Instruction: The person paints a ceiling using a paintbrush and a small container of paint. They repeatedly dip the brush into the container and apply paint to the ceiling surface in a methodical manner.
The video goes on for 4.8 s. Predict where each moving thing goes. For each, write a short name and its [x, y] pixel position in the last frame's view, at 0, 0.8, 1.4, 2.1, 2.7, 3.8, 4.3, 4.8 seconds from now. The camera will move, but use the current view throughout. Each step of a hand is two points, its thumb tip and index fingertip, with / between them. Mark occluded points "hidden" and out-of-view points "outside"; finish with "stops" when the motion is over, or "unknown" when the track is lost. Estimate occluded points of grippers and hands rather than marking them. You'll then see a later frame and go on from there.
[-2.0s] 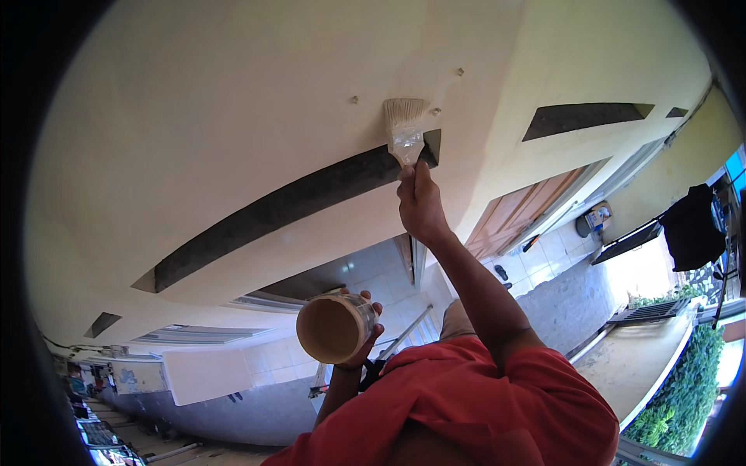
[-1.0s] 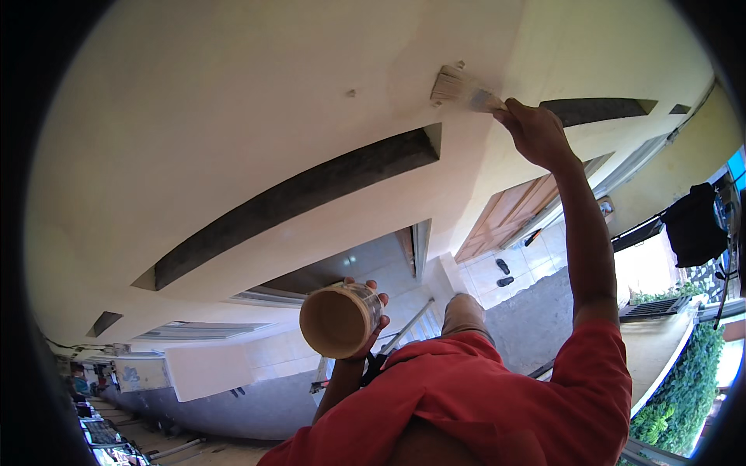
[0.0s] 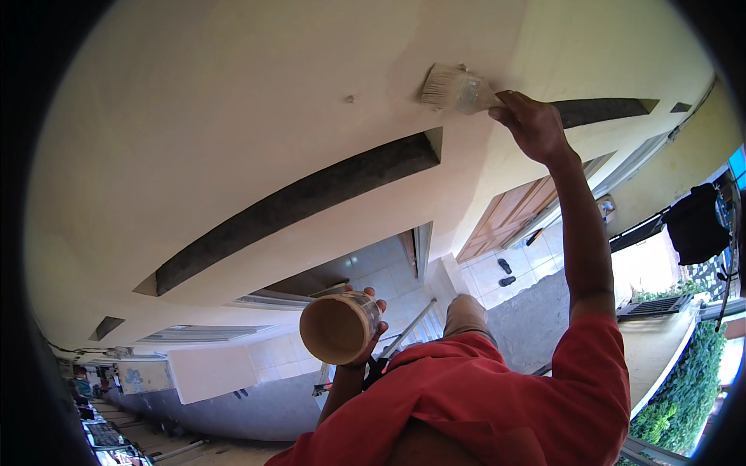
paintbrush with red-tipped wooden handle: [474, 94] [546, 100] [485, 52] [543, 73] [488, 121] [400, 149] [388, 150] [464, 139]
right hand: [493, 110]/[497, 96] [546, 122]/[535, 124] [511, 62]/[510, 49] [562, 84]/[569, 83] [491, 151]/[489, 151] [413, 165]/[398, 182] [407, 167]/[388, 184] [462, 162]/[455, 173]

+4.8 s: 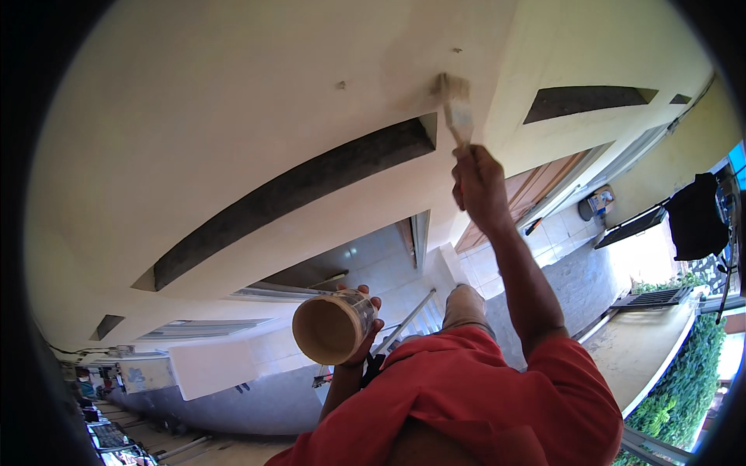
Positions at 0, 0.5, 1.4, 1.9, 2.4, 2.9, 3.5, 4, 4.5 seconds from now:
paintbrush with red-tipped wooden handle: [460, 125] [426, 125] [393, 134] [399, 171] [419, 124] [470, 143] [386, 160] [411, 108] [440, 112]
small round paint container: [332, 327] [328, 331] [331, 326] [330, 325] [331, 326] [330, 332] [321, 340] stops
right hand: [459, 148]/[451, 159] [410, 126]/[396, 143] [391, 168]/[400, 168] [403, 191]/[409, 189] [434, 133]/[453, 142] [479, 162]/[486, 174] [376, 180]/[380, 188] [396, 137]/[414, 135] [446, 143]/[434, 145]

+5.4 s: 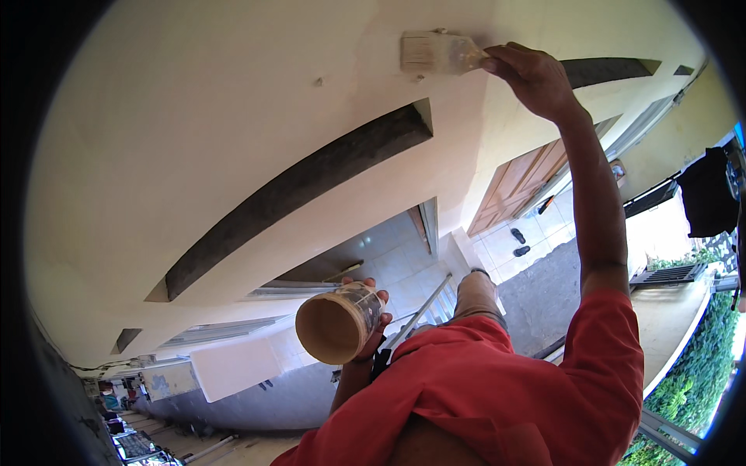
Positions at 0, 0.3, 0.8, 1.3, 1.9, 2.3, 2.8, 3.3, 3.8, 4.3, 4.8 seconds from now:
paintbrush with red-tipped wooden handle: [459, 55] [541, 75] [457, 128] [466, 1] outside outside [426, 165] [403, 246] [404, 271] [391, 286] [408, 262]
small round paint container: [336, 325] [334, 326] [339, 320] [341, 320] [340, 317] [340, 316] [349, 317] [362, 321] [363, 321] [345, 334] [312, 335]
left hand: [325, 311]/[345, 279] [326, 311]/[342, 281] [327, 307]/[347, 278] [328, 310]/[345, 282] [331, 306]/[345, 283] [327, 308]/[344, 283] [325, 314]/[347, 279] [332, 326]/[349, 295] [332, 325]/[347, 297] [318, 338]/[332, 306] [292, 331]/[310, 301]
right hand: [485, 64]/[486, 54] [555, 87]/[559, 89] [463, 152]/[465, 156] [465, 21]/[447, 42] outside [512, 25]/[495, 49] [425, 204]/[432, 212] [427, 276]/[416, 252] [407, 264]/[407, 267] [394, 286]/[393, 280] [443, 235]/[426, 247]

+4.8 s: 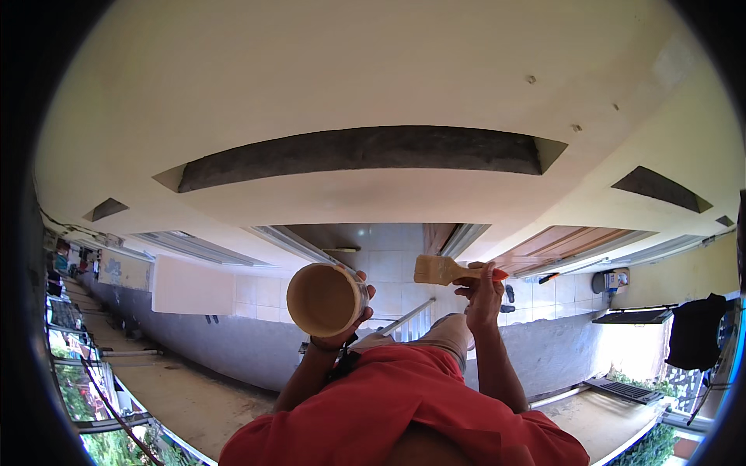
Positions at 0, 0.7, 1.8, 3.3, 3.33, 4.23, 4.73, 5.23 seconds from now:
paintbrush with red-tipped wooden handle: [448, 271] [410, 258] hidden [416, 318] [418, 317] [435, 312] [440, 313] [432, 321]
small round paint container: [326, 301] [351, 295] [406, 297] [432, 281] [434, 280] [450, 279] [456, 283] [450, 289]
left hand: [306, 287]/[341, 265] [320, 279]/[349, 255] [366, 280]/[377, 284] [321, 319]/[316, 326] [321, 328]/[316, 340] [333, 355]/[327, 363] [329, 349]/[322, 357] [335, 356]/[328, 364]
right hand: [493, 262]/[470, 265] [389, 263]/[383, 257] [399, 265]/[392, 275] [418, 255]/[396, 260] [422, 255]/[400, 259] [436, 257]/[420, 263] [441, 260]/[425, 265] [438, 267]/[422, 270]

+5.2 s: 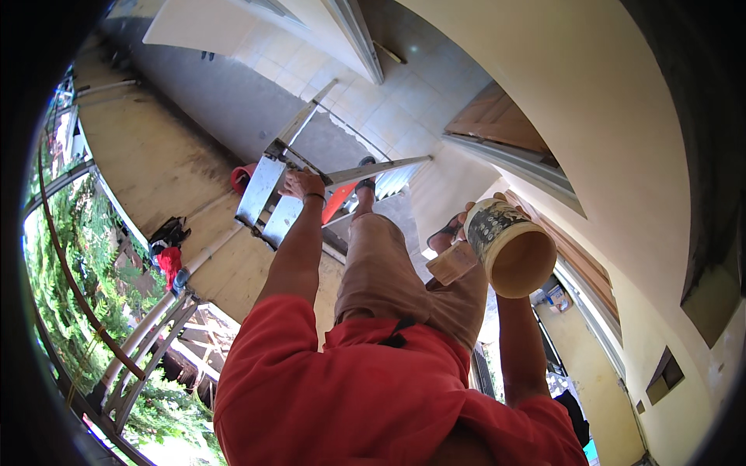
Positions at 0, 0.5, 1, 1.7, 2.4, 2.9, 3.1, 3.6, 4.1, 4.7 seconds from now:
paintbrush with red-tipped wooden handle: [458, 260] [449, 263] [431, 270] [508, 275] [554, 204] [543, 260] [563, 283] [642, 444] [642, 386] [636, 370]
small round paint container: [509, 248] [502, 251] [475, 229] [510, 227] [508, 255] [489, 223] [496, 207] [551, 231] [555, 252] [555, 258]
left hand: [306, 167]/[292, 171] [320, 167]/[294, 170] [455, 171]/[477, 181] [506, 216]/[519, 198] [502, 236]/[530, 222] [482, 175]/[542, 205] [470, 167]/[541, 193] [511, 176]/[574, 200] [517, 185]/[576, 211] [521, 192]/[572, 205]
right hand: [519, 209]/[503, 194] [516, 208]/[494, 193] [511, 195]/[485, 181] [561, 196]/[536, 193] [553, 191]/[528, 196] [585, 266]/[560, 252] [594, 301]/[586, 289] [639, 449]/[666, 445] [628, 386]/[652, 377] [626, 371]/[644, 360]

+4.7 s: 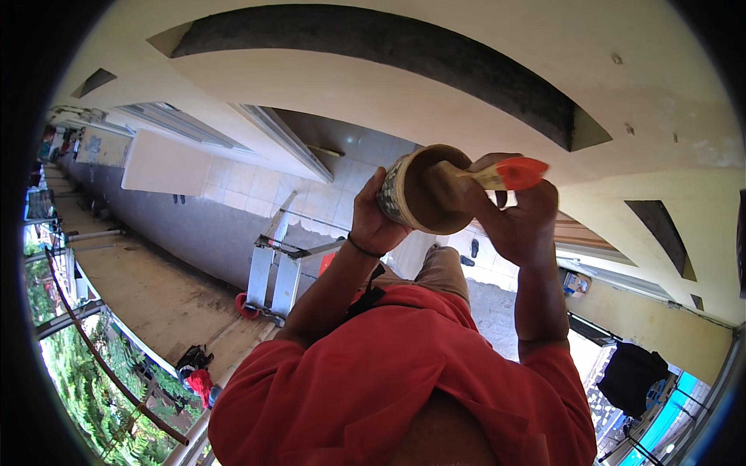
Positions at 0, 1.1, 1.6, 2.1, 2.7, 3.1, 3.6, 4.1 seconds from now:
paintbrush with red-tipped wooden handle: [476, 179] [491, 185] [651, 116] hidden hidden hidden hidden hidden
small round paint container: [427, 190] [417, 180] [412, 165] [405, 173] [388, 175] [371, 178] [371, 178] [354, 183]
left hand: [374, 166]/[416, 157] [374, 163]/[414, 153] [372, 149]/[417, 145] [365, 160]/[413, 154] [349, 163]/[395, 154] [337, 168]/[385, 157] [336, 168]/[387, 158] [321, 176]/[369, 165]
right hand: [465, 184]/[471, 170] [502, 186]/[506, 178] [667, 142]/[668, 134] unknown

